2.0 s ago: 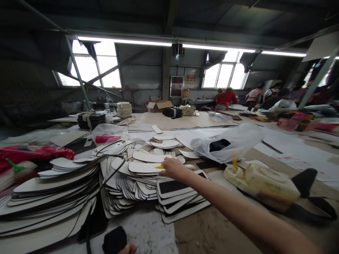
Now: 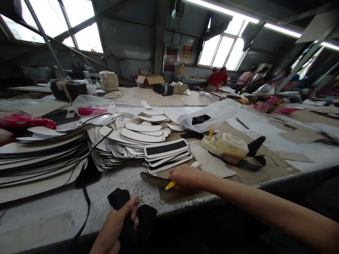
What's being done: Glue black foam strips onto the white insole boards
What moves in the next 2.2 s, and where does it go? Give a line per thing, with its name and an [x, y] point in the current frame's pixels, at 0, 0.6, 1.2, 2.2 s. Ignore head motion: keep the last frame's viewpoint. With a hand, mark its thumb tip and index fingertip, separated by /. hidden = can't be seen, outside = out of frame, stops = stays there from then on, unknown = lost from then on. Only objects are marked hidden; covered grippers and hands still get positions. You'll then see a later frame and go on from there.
yellow-handled glue brush: [172, 185] [189, 185] [200, 182] [179, 179]
bundle of black foam strips: [125, 212] [133, 202] [139, 196] [131, 202]
white insole board: [157, 179] [164, 191] [171, 190] [164, 194]
left hand: [136, 195]/[140, 203] [148, 194]/[144, 210] [154, 191]/[147, 217] [146, 198]/[143, 219]
right hand: [174, 189]/[174, 184] [192, 179]/[189, 178] [202, 182]/[201, 180] [183, 167]/[177, 177]

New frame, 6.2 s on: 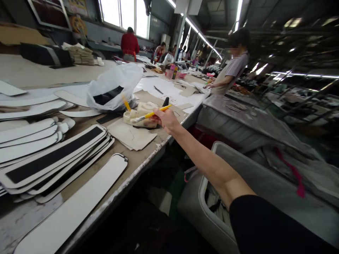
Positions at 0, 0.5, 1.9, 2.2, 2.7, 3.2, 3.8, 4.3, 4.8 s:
yellow-handled glue brush: [151, 115] [145, 134] [108, 161] [113, 156] [72, 209] [59, 212] [97, 171] outside outside
white insole board: hidden [79, 206] [56, 221] [58, 219] [44, 230] [47, 228] [48, 226] [17, 246] [17, 246]
right hand: [152, 106]/[154, 111] [141, 131]/[143, 130] [107, 159]/[108, 158] [113, 154]/[113, 153] [72, 214]/[58, 217] [59, 210]/[60, 207] [95, 174]/[94, 169] outside unknown

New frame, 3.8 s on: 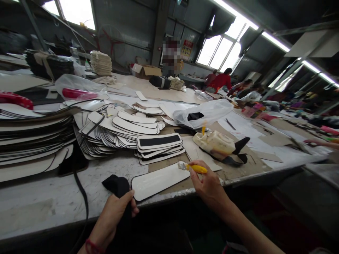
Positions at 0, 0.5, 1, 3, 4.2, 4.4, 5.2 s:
yellow-handled glue brush: [193, 168] [148, 172] [132, 183] [171, 196] [147, 172] [146, 173] [180, 162]
bundle of black foam strips: [119, 192] [103, 196] [108, 202] [115, 201] [113, 181] [114, 180] [118, 179]
white insole board: [160, 180] [157, 179] [157, 179] [157, 179] [154, 176] [155, 176] [158, 178]
black foam strip: hidden hidden hidden [160, 201] [149, 183] [150, 183] [156, 180]
left hand: [136, 189]/[135, 205] [121, 188]/[125, 195] [125, 197]/[131, 209] [132, 197]/[131, 205] [133, 181]/[127, 198] [133, 182]/[127, 199] [136, 182]/[127, 199]
right hand: [193, 169]/[190, 165] [146, 176]/[147, 182] [121, 197]/[126, 201] [174, 201]/[173, 203] [146, 177]/[149, 179] [146, 177]/[149, 179] [180, 165]/[181, 166]

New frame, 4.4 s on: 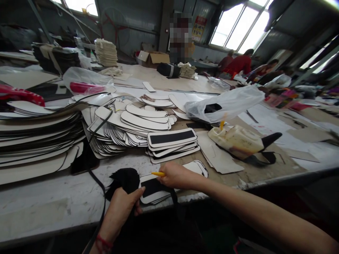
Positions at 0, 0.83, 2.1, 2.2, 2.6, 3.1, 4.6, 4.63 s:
yellow-handled glue brush: [159, 174] [196, 162] [211, 160] [206, 162] [202, 162] [209, 147] [189, 174] [191, 173]
bundle of black foam strips: [125, 183] [129, 182] [131, 181] [131, 181] [127, 184] [122, 173] [133, 186] [134, 185]
white insole board: [171, 181] [172, 182] [173, 183] [173, 183] [171, 181] [170, 168] [173, 139] [173, 139]
black foam strip: [164, 186] [169, 182] [170, 182] [170, 182] [170, 180] [169, 167] [173, 139] [173, 139]
right hand: [159, 179]/[163, 181] [197, 166]/[197, 166] [208, 162]/[210, 163] [206, 163]/[207, 165] [198, 168]/[203, 167] [201, 153]/[208, 155] [188, 165]/[189, 169] [190, 164]/[192, 168]

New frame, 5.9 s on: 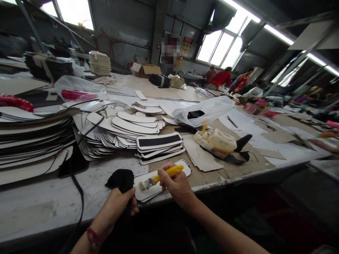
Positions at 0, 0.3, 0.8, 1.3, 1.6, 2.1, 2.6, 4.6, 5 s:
yellow-handled glue brush: [161, 177] [168, 175] [174, 184] [144, 201] [145, 200] [150, 208] [161, 175] [184, 162] [184, 162]
bundle of black foam strips: [122, 185] [124, 184] [111, 191] [110, 203] [115, 204] [120, 207] [106, 194] [125, 178] [126, 179]
black foam strip: hidden hidden hidden hidden hidden [138, 205] [154, 185] [160, 180] [161, 179]
left hand: [138, 187]/[136, 203] [139, 188]/[136, 204] [126, 184]/[130, 188] [124, 190]/[128, 185] [125, 189]/[130, 183] [133, 196]/[135, 190] [133, 187]/[129, 200] [144, 184]/[137, 199] [143, 184]/[138, 198]
right hand: [160, 170]/[160, 174] [168, 167]/[169, 171] [162, 181]/[164, 191] [125, 223]/[130, 210] [129, 219]/[137, 214] [148, 208]/[152, 215] [157, 182]/[162, 187] [181, 169]/[184, 167] [183, 168]/[185, 167]

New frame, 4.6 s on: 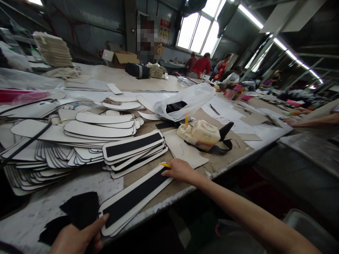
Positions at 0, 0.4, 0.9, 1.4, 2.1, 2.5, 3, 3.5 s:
yellow-handled glue brush: [166, 165] [167, 166] [169, 165] [176, 164] [177, 164] [183, 171] [189, 179] [177, 144]
bundle of black foam strips: [78, 214] [80, 215] [80, 214] [77, 216] [80, 209] [64, 221] [36, 241] [60, 182]
white insole board: [136, 198] [136, 197] [137, 199] [139, 196] [138, 199] [134, 198] [133, 197] [128, 157]
black foam strip: [136, 197] [136, 197] [137, 197] [139, 195] [138, 198] [134, 197] [133, 197] [129, 156]
left hand: [111, 212]/[98, 241] [110, 212]/[100, 238] [110, 214]/[99, 243] [109, 213]/[98, 241] [108, 215]/[91, 251] [95, 217]/[82, 245] [66, 229]/[78, 206] [88, 169]/[83, 173]
right hand: [163, 175]/[167, 170] [165, 173]/[167, 171] [164, 174]/[171, 170] [172, 168]/[175, 169] [173, 171]/[174, 170] [170, 173]/[177, 174] [173, 171]/[177, 172] [162, 142]/[171, 144]

